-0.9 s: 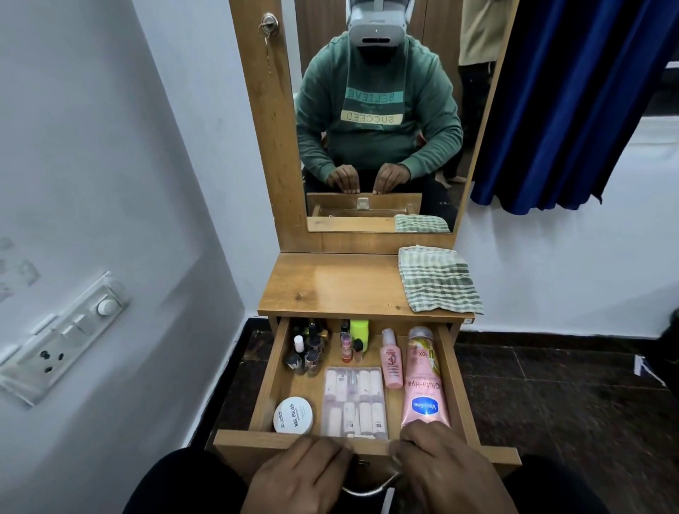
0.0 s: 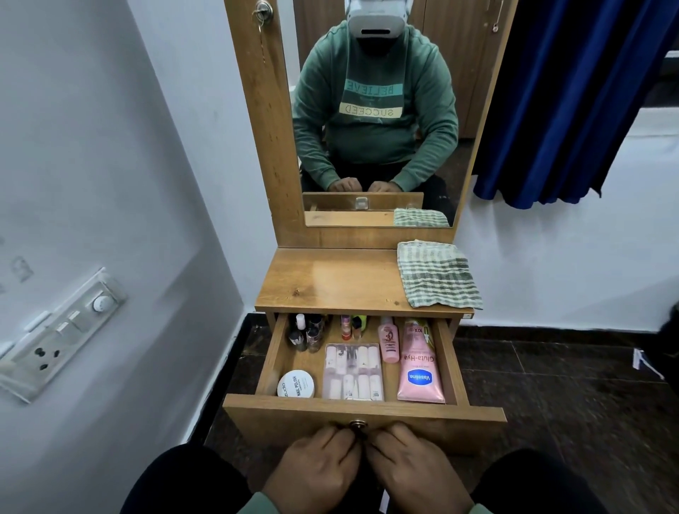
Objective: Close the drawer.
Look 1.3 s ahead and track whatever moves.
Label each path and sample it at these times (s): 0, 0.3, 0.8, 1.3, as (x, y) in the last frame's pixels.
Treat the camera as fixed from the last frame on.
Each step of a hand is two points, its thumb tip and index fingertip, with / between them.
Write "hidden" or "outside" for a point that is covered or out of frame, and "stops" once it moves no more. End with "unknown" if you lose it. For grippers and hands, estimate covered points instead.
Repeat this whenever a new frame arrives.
wooden drawer with cosmetics: (362, 390) (362, 383) (363, 357) (363, 338)
left hand: (353, 440)/(353, 446) (355, 441)/(351, 448) (349, 407)/(349, 411) (348, 372)/(352, 366)
right hand: (367, 447)/(367, 446) (368, 444)/(370, 445) (375, 400)/(372, 404) (375, 373)/(371, 372)

